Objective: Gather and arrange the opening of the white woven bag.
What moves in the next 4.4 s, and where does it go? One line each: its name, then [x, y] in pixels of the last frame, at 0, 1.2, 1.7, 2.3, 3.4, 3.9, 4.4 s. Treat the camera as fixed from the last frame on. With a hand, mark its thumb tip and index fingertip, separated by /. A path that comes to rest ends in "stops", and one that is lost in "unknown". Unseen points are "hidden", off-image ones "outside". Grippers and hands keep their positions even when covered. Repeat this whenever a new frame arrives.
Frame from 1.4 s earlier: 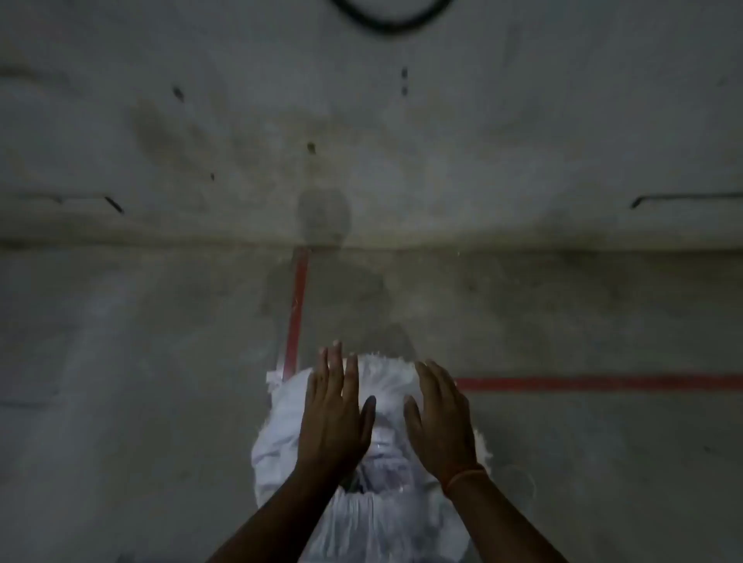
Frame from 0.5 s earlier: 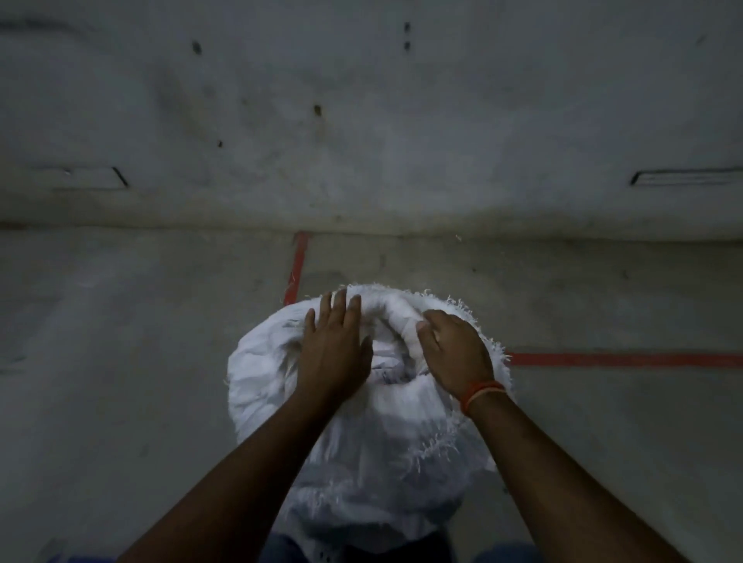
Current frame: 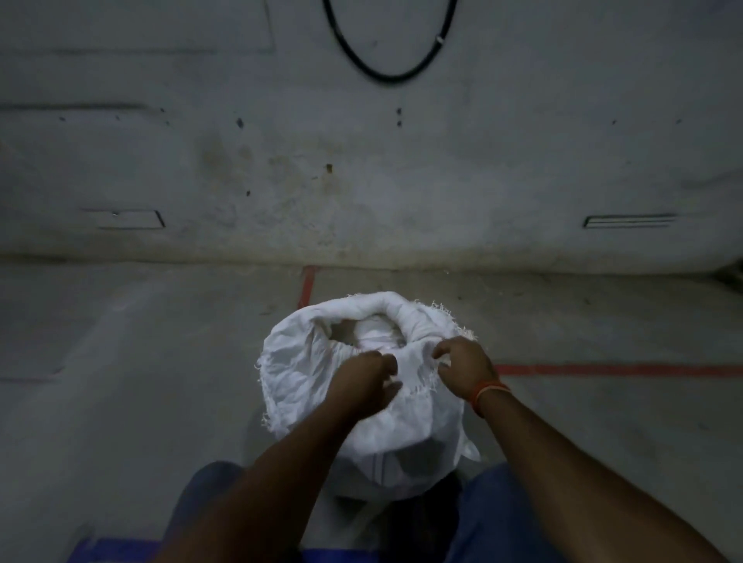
white woven bag: [366, 395] [411, 388] [403, 342] [382, 327] [363, 310] [377, 311] [382, 310]
left hand: [403, 381]/[395, 372] [483, 283]/[477, 210] [457, 210]/[441, 208] [420, 268]/[423, 212] [398, 247]/[400, 201] [393, 239]/[385, 229] [400, 221]/[401, 223]
right hand: [446, 366]/[432, 358] [502, 257]/[493, 247] [481, 237]/[497, 216] [467, 218]/[447, 210] [432, 228]/[428, 214] [453, 240]/[449, 221] [400, 238]/[408, 220]

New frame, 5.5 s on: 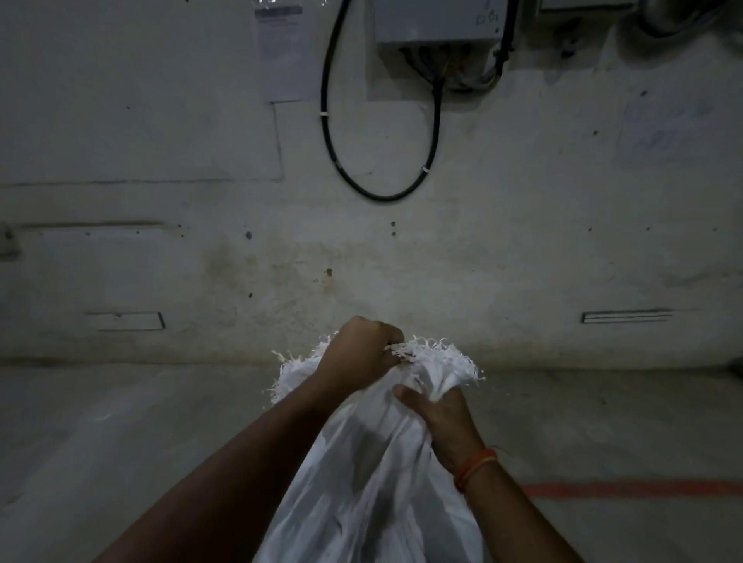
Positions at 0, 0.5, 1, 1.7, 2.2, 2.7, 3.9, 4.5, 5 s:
white woven bag: [371, 474] [364, 476] [368, 462] [362, 467] [364, 472] [363, 457] [371, 467] [361, 476] [364, 442]
left hand: [405, 351]/[396, 349] [385, 409]/[387, 351] [401, 348]/[389, 347] [377, 395]/[380, 339] [374, 394]/[375, 373] [380, 356]/[355, 361] [335, 371]/[338, 393] [311, 349]/[306, 356] [339, 336]/[342, 336]
right hand: [397, 387]/[404, 363] [411, 395]/[411, 381] [398, 383]/[402, 366] [419, 399]/[419, 389] [420, 398]/[421, 384] [419, 390]/[419, 378] [409, 393]/[417, 381] [409, 398]/[415, 393] [378, 365]/[380, 354]

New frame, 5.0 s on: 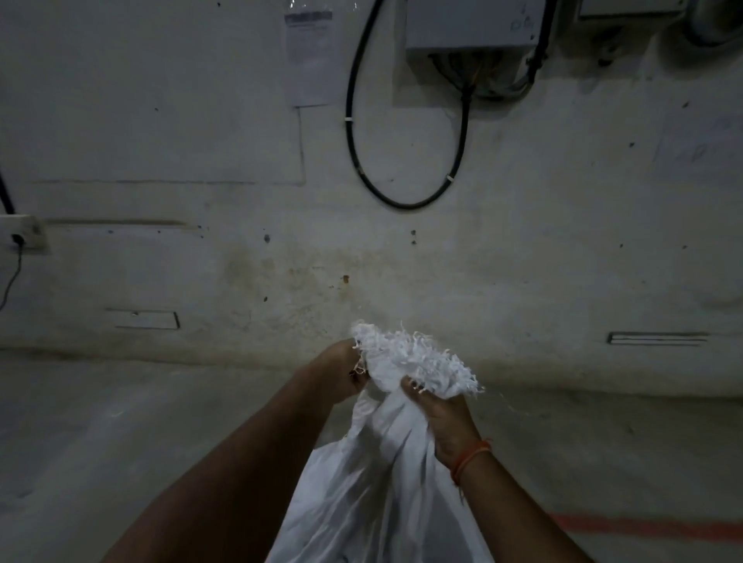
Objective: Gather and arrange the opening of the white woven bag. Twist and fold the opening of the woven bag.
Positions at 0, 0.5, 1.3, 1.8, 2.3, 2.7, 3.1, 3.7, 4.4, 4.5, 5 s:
white woven bag: [385, 470] [378, 470] [391, 505] [388, 527] [383, 550] [382, 559] [375, 559] [380, 546] stops
left hand: [362, 351]/[365, 352] [405, 438]/[390, 372] [417, 393]/[411, 391] [415, 501]/[403, 435] [411, 480]/[394, 452] [402, 476]/[392, 464] [388, 458]/[377, 452] [397, 450]/[393, 444] [405, 460]/[407, 456] [408, 475]/[406, 456] [407, 472]/[398, 462]
right hand: [404, 386]/[405, 373] [396, 351]/[402, 349] [384, 464]/[400, 431] [399, 446]/[394, 445] [388, 444]/[383, 450] [387, 451]/[384, 450] [385, 516]/[386, 485] [395, 487]/[397, 493] [392, 491]/[394, 483] [397, 492]/[391, 483] [390, 486]/[388, 481]

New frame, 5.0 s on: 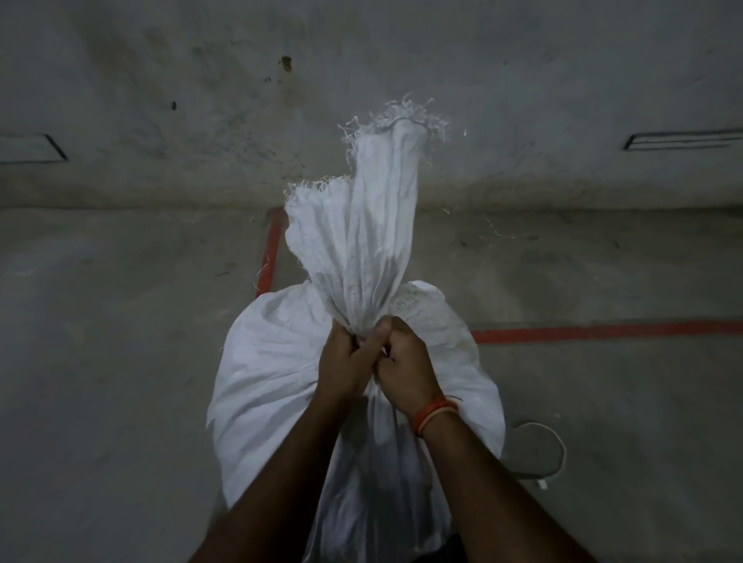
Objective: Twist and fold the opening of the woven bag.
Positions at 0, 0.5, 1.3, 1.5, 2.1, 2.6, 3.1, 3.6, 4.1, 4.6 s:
white woven bag: [358, 389] [353, 391] [344, 378] [341, 377] [355, 379] [351, 368] stops
white zip tie: [564, 450] [564, 450] [564, 450] [564, 450] [564, 450] [564, 450] [564, 450] [564, 450] [570, 456] [594, 428]
left hand: [389, 320]/[374, 306] [350, 307]/[369, 321] [353, 322]/[353, 337] [352, 316]/[350, 326] [378, 323]/[345, 304] [404, 319]/[381, 282] [600, 346]/[593, 338] [560, 442]/[560, 441] [532, 472]/[526, 462] [558, 445]/[555, 454]
right hand: [365, 338]/[362, 331] [363, 352]/[362, 326] [372, 372]/[360, 340] [375, 363]/[359, 354] [380, 369]/[370, 357] [441, 332]/[450, 295] [633, 363]/[636, 322] [607, 467]/[602, 449] [533, 493]/[530, 474] [564, 471]/[558, 457]

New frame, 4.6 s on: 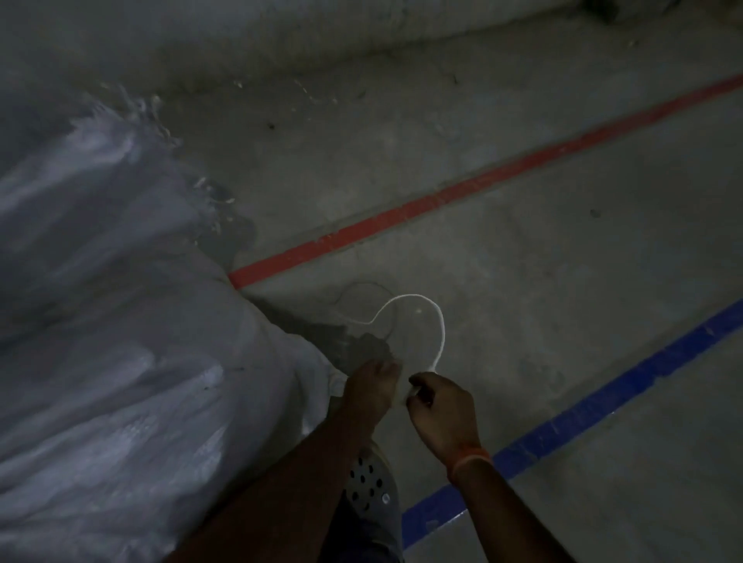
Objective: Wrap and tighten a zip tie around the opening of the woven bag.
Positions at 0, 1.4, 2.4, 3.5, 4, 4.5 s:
white woven bag: [128, 377] [45, 402] outside outside outside outside
white zip tie: [441, 326] [69, 170] outside hidden outside outside
left hand: [404, 366]/[404, 377] outside outside outside outside outside
right hand: [414, 397]/[408, 378] outside outside outside outside outside

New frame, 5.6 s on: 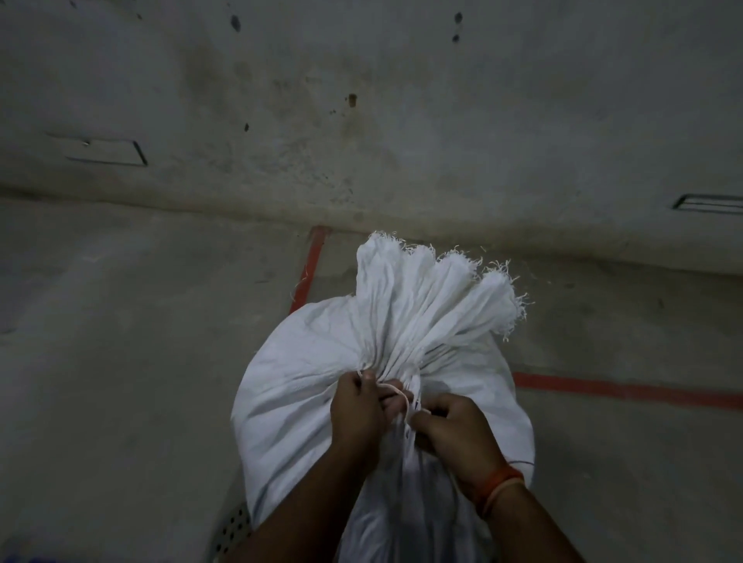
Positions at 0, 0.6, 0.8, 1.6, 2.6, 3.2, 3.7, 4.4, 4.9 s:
white zip tie: [403, 395] [412, 408] [414, 402] [419, 399] [420, 397] [421, 396] [418, 394] stops
left hand: [367, 369]/[381, 384] [415, 417]/[413, 412] [407, 401]/[407, 398] [410, 399]/[404, 392] [410, 395]/[411, 392] [413, 396]/[418, 394] [416, 398]/[421, 391] [413, 391]/[417, 390] [421, 391]/[426, 388]
right hand: [409, 418]/[411, 427] [413, 419]/[416, 425] [422, 419]/[413, 418] [433, 427]/[413, 403] [431, 422]/[410, 401] [432, 420]/[411, 398] [424, 409]/[407, 391] [427, 412]/[406, 387] [423, 396]/[410, 380]

